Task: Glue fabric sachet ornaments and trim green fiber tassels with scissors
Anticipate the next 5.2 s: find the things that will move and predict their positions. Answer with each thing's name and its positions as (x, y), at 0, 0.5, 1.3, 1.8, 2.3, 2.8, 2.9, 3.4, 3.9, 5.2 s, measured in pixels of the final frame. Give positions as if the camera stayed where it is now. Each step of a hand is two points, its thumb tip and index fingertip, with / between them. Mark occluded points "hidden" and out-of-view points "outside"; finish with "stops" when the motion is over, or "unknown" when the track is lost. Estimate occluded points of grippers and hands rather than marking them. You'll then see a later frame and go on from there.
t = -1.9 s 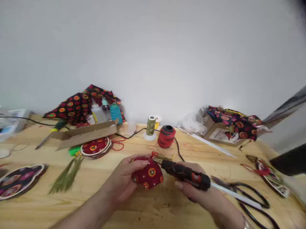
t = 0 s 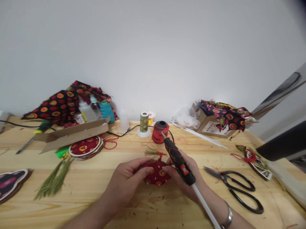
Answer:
red patterned fabric sachet: (156, 173) (156, 176) (157, 175) (157, 176) (155, 171) (153, 170) (153, 170) (153, 171) (153, 170) (135, 149)
black hot glue gun: (179, 162) (180, 163) (177, 161) (178, 161) (174, 166) (170, 170) stops
left hand: (153, 167)/(157, 159) (154, 165)/(158, 161) (155, 183)/(160, 157) (150, 186)/(158, 157) (147, 179)/(155, 156) (151, 180)/(154, 156) (153, 181)/(154, 157) (153, 180)/(154, 159) (153, 181)/(154, 157) (127, 149)/(132, 141)
right hand: (164, 167)/(170, 165) (165, 166)/(171, 167) (166, 168)/(171, 167) (165, 167)/(171, 166) (159, 183)/(164, 163) (159, 185)/(162, 166) (159, 184)/(162, 165) (160, 183)/(165, 169) (160, 183)/(163, 166) (172, 173)/(172, 170)

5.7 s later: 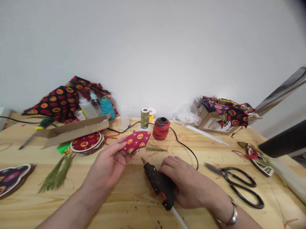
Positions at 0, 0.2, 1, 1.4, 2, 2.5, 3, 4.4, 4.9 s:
red patterned fabric sachet: (136, 141) (136, 141) (138, 144) (139, 144) (138, 143) (139, 144) (139, 143) (142, 148) (140, 147)
black hot glue gun: (160, 184) (165, 181) (184, 162) (183, 162) (183, 162) (182, 160) (185, 146) (188, 146) (188, 146)
green fiber tassel with gold loop: (156, 148) (156, 148) (156, 148) (158, 149) (143, 173) (118, 212) (118, 212) (118, 212) (123, 226)
left hand: (127, 142)/(130, 135) (127, 142)/(130, 133) (129, 145)/(132, 136) (131, 145)/(135, 136) (133, 143)/(131, 137) (134, 146)/(134, 138) stops
right hand: (169, 189)/(162, 182) (178, 180)/(162, 175) (187, 147)/(180, 148) (170, 146)/(167, 149) outside (194, 165)/(186, 154) (195, 149)/(187, 144) (149, 171)/(143, 172) (132, 202)/(132, 200)

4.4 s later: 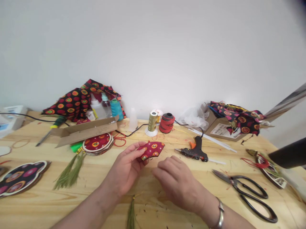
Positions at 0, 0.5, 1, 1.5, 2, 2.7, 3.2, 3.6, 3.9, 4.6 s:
red patterned fabric sachet: (152, 150) (150, 149) (159, 151) (160, 155) (160, 155) (154, 145) (155, 146) stops
green fiber tassel with gold loop: (131, 214) (135, 227) (162, 147) (163, 150) (158, 153) (165, 170) stops
left hand: (146, 150)/(147, 143) (146, 149)/(145, 143) (157, 154)/(160, 150) (162, 160)/(166, 158) (159, 159)/(163, 161) (148, 150)/(150, 143) (149, 152)/(152, 143) stops
right hand: (159, 174)/(153, 175) (143, 204)/(142, 202) (171, 148)/(170, 148) (165, 154)/(168, 143) (171, 155)/(162, 151) (158, 162)/(163, 166) (159, 159)/(163, 165) stops

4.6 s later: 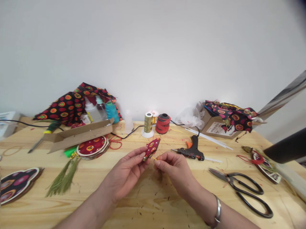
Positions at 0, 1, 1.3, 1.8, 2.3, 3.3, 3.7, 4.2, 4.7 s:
red patterned fabric sachet: (152, 148) (153, 151) (152, 151) (150, 153) stops
green fiber tassel with gold loop: (159, 174) (158, 173) (157, 173) (157, 173) (153, 177) stops
left hand: (144, 156)/(147, 147) (151, 157)/(151, 152) (152, 157)/(152, 155) (155, 163)/(152, 156) (153, 161)/(151, 158) (151, 164)/(154, 163) (148, 164)/(154, 164) (149, 163)/(151, 159) (153, 164)/(153, 159)
right hand: (155, 161)/(158, 166) (156, 163)/(150, 164) (155, 163)/(149, 163) (156, 165)/(151, 169) (154, 169)/(148, 171) (157, 166)/(154, 166) (156, 165)/(152, 168) (158, 162)/(153, 165) (160, 161)/(155, 166)

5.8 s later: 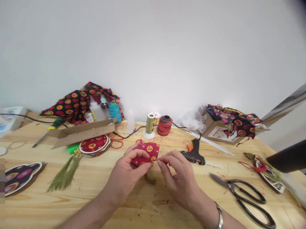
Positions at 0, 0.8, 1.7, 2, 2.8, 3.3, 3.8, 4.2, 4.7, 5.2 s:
red patterned fabric sachet: (147, 153) (147, 153) (146, 151) (144, 150) (142, 150) stops
black hot glue gun: (194, 155) (194, 155) (194, 155) (191, 156) (200, 142) (182, 173) stops
green fiber tassel with gold loop: (150, 178) (148, 176) (147, 175) (142, 175) (140, 174) (141, 170) stops
left hand: (150, 161)/(149, 159) (149, 161)/(149, 158) (150, 159)/(146, 156) (149, 159)/(146, 154) (148, 157)/(143, 152) (147, 154)/(142, 149) stops
right hand: (161, 162)/(158, 165) (159, 164)/(156, 168) (185, 147)/(181, 151) (197, 151)/(185, 151) (193, 149)/(188, 139) (173, 181)/(171, 175) (172, 180)/(177, 180) (171, 178)/(179, 181) stops

